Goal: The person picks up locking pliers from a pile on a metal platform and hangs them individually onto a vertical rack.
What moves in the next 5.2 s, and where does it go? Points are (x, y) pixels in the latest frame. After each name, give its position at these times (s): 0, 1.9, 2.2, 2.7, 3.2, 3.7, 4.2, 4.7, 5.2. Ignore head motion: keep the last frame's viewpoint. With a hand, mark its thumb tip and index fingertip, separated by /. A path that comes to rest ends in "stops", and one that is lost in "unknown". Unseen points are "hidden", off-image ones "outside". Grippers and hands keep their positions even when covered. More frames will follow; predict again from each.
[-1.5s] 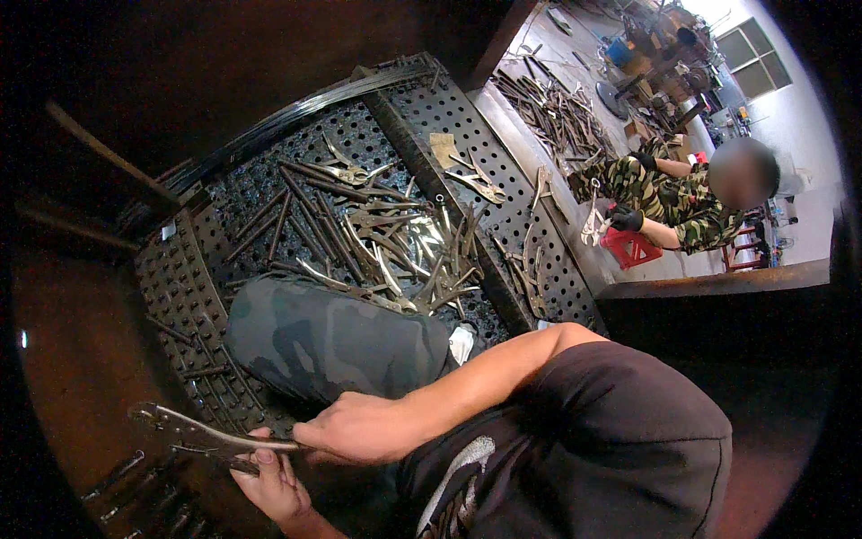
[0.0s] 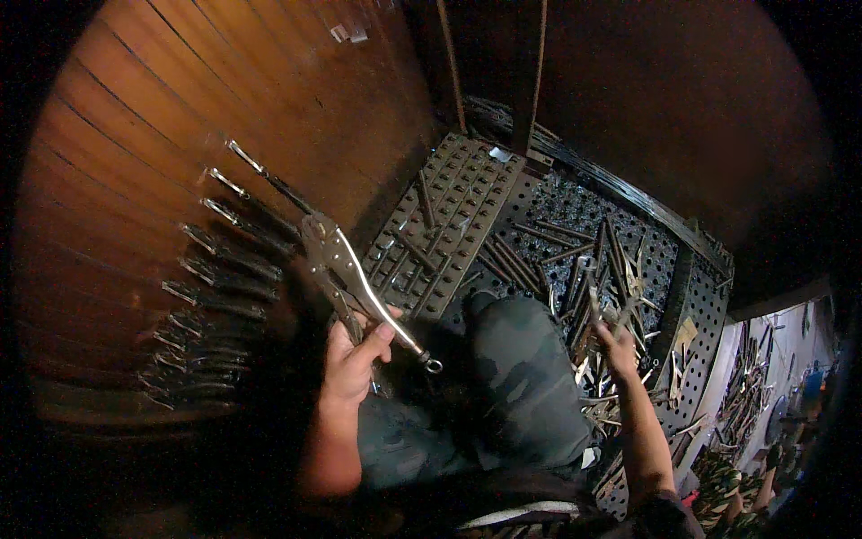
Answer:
silver locking pliers with ring screw: (347, 283) (372, 229) (367, 241) (387, 234) (386, 230) (342, 250) (322, 253) (347, 265) (366, 269)
locking pliers with pipe handle extension: (609, 305) hidden hidden hidden hidden hidden (561, 330) (546, 335) (561, 308)
left hand: (392, 323)/(393, 311) (397, 268)/(417, 241) (392, 255)/(410, 279) (431, 274)/(433, 276) (429, 293)/(433, 301) (337, 287)/(383, 252) (318, 266)/(347, 250) (356, 284)/(367, 277) (370, 296)/(381, 277)
right hand: (602, 331)/(602, 328) (461, 294)/(462, 319) (452, 306)/(447, 320) (466, 294)/(473, 301) (458, 311)/(473, 320) (430, 328)/(427, 343) (603, 319)/(602, 320) (547, 350)/(565, 324) (565, 332)/(574, 292)

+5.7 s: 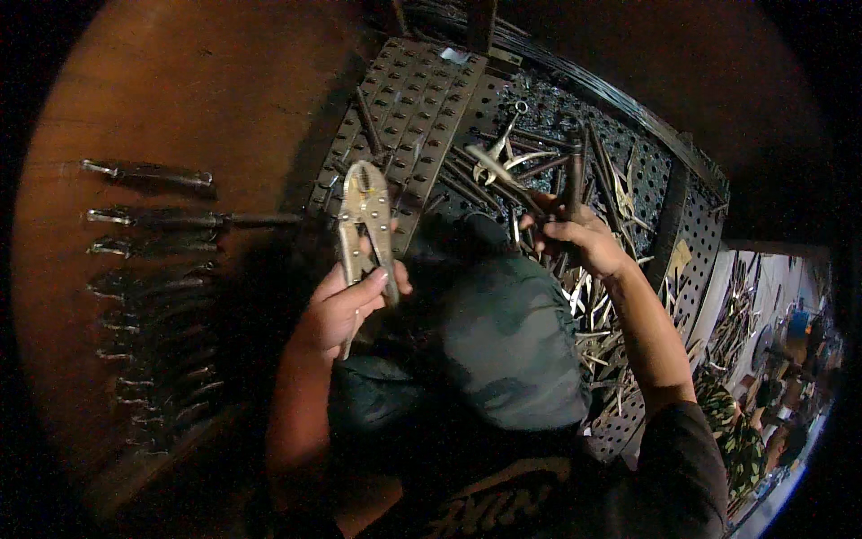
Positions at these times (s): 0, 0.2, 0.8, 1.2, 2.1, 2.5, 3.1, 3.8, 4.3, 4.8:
silver locking pliers with ring screw: (365, 232) (379, 240) (410, 238) (406, 225) (361, 123) (297, 122) (334, 148) (343, 152) (316, 174) (313, 179)
locking pliers with pipe handle extension: (545, 199) (475, 181) (467, 192) (537, 196) hidden hidden hidden hidden hidden hidden
left hand: (384, 271)/(391, 230) (396, 271)/(402, 228) (423, 261)/(412, 241) (423, 248)/(431, 240) (412, 176)/(353, 148) (310, 165)/(247, 145) (160, 144)/(124, 162) (164, 97)/(140, 111) (143, 112)/(121, 111) (134, 121)/(119, 123)
right hand: (549, 229)/(531, 194) (487, 226)/(458, 190) (518, 205)/(466, 168) (545, 215)/(535, 174) (441, 247)/(414, 175) (331, 231)/(320, 175) (352, 229)/(338, 178) (370, 229)/(347, 188) (345, 247)/(322, 185) (339, 252)/(324, 187)

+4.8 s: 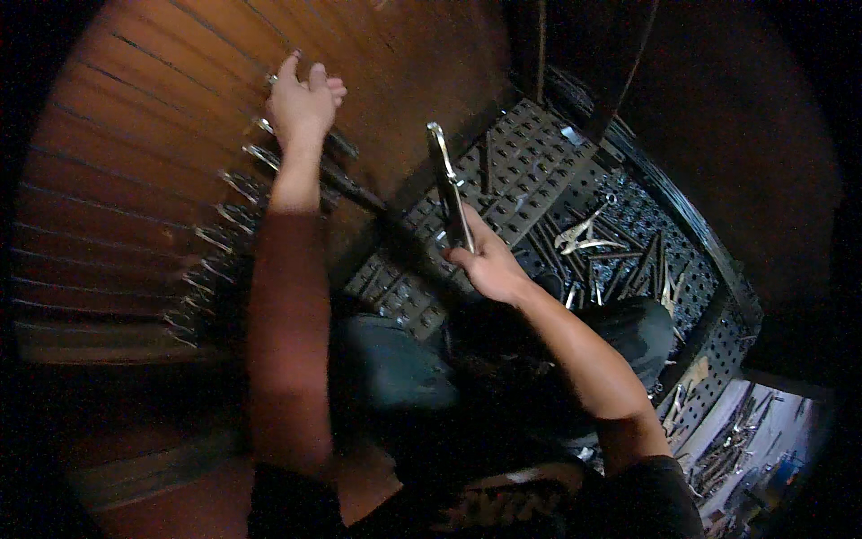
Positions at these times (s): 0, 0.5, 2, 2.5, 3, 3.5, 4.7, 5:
silver locking pliers with ring screw: (450, 190) (453, 191) (452, 194) (454, 199) (419, 168) (403, 147) stops
left hand: (322, 67)/(300, 59) (339, 80)/(310, 67) (341, 61)/(340, 64) (349, 53)/(332, 54) (343, 63)/(343, 62) (351, 75)/(350, 73) (359, 72)/(356, 69) (361, 72)/(358, 69)
right hand: (448, 252)/(453, 200) (455, 254)/(456, 205) (454, 258)/(453, 207) (463, 262)/(457, 213) (423, 224)/(422, 183) (410, 203)/(405, 160) (412, 192)/(406, 150) (413, 191)/(407, 150)

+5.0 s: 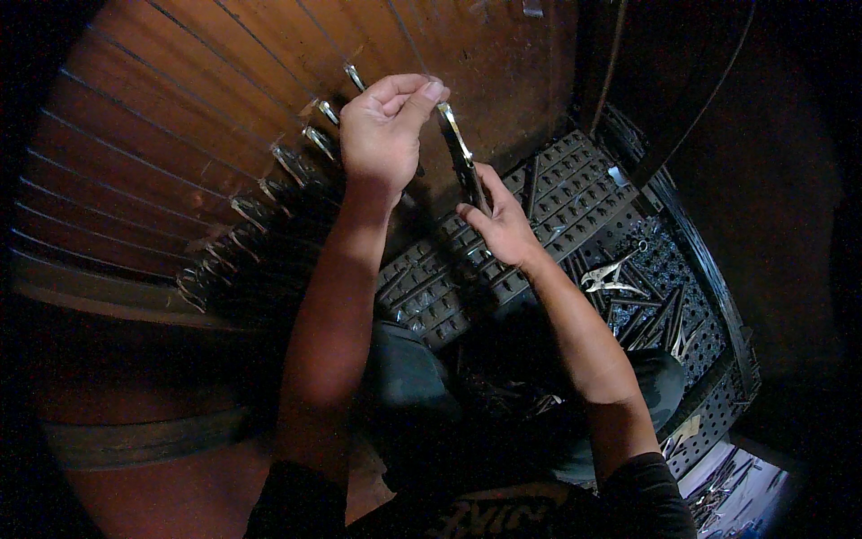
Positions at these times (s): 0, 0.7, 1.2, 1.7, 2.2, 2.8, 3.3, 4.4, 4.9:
left hand: (435, 86)/(431, 80) (485, 187)/(462, 161) (478, 181)/(457, 169) (468, 179)/(451, 156) (477, 175)/(457, 153) (480, 175)/(459, 158) (481, 178)/(458, 162) (489, 179)/(456, 167) (483, 179)/(446, 157)
right hand: (461, 210)/(462, 168) (465, 207)/(469, 182) (449, 205)/(452, 176) (476, 210)/(458, 186) (476, 216)/(470, 208) (472, 218)/(471, 206) (482, 230)/(471, 207) (448, 199)/(453, 169) (461, 204)/(465, 177)

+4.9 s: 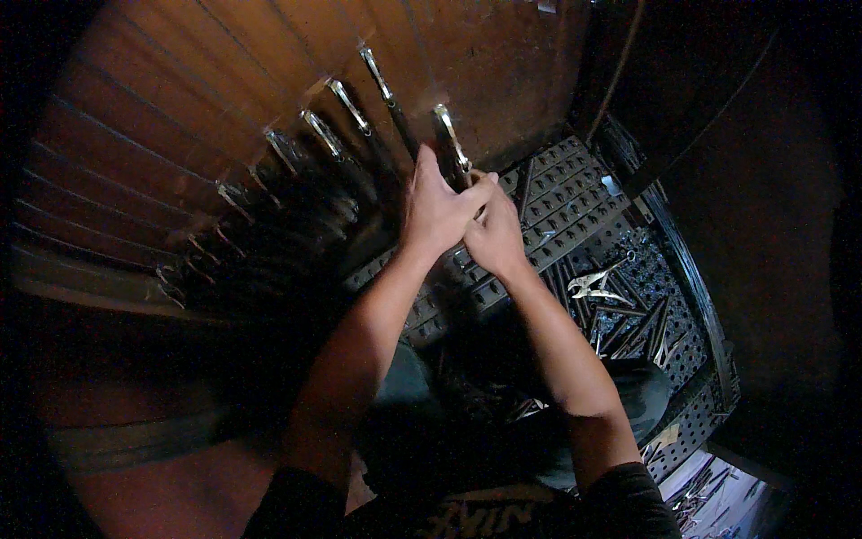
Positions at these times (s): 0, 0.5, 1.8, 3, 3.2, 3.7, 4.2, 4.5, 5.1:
silver locking pliers with ring screw: (457, 159) (461, 171) (456, 205) (482, 204) (465, 197) (462, 200) (459, 226) (456, 231) (464, 244)
left hand: (486, 180)/(448, 154) (494, 194)/(449, 160) (481, 213)/(491, 242) (489, 232)/(514, 215) (472, 223)/(498, 209) (473, 227)/(496, 206) (455, 225)/(485, 216) (452, 226)/(472, 227) (475, 258)/(484, 247)
right hand: (461, 204)/(467, 176) (472, 223)/(478, 215) (503, 293)/(498, 294) (518, 300)/(535, 298) (519, 301)/(521, 289) (525, 289)/(527, 291) (712, 292)/(694, 275) (610, 343)/(618, 342) (587, 381)/(612, 371)

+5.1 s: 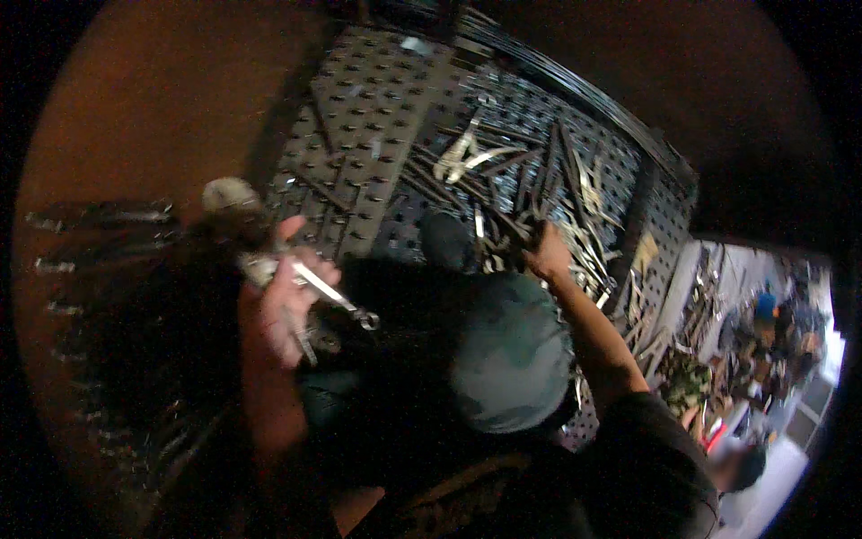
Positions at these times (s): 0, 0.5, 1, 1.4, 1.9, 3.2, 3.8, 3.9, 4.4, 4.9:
silver locking pliers with ring screw: (267, 249) (348, 241) (361, 243) (321, 217) (179, 217) (140, 141) (179, 155) (179, 154) (192, 141) (190, 144)
locking pliers with pipe handle extension: (523, 234) (442, 194) (422, 212) (492, 190) hidden hidden hidden hidden hidden hidden
left hand: (285, 256)/(294, 228) (378, 265)/(378, 236) (381, 273)/(360, 268) (351, 239)/(348, 214) (185, 218)/(210, 156) (168, 132)/(174, 131) (84, 174)/(50, 188) (85, 169)/(48, 188) (88, 150)/(56, 167) (86, 136)/(56, 149)
right hand: (526, 252)/(545, 225) (468, 240)/(430, 202) (477, 226)/(426, 188) (509, 223)/(503, 177) (499, 159)/(490, 152) (209, 227)/(172, 167) (218, 209)/(207, 171) (221, 210)/(209, 172) (232, 201)/(220, 171) (233, 204)/(223, 183)

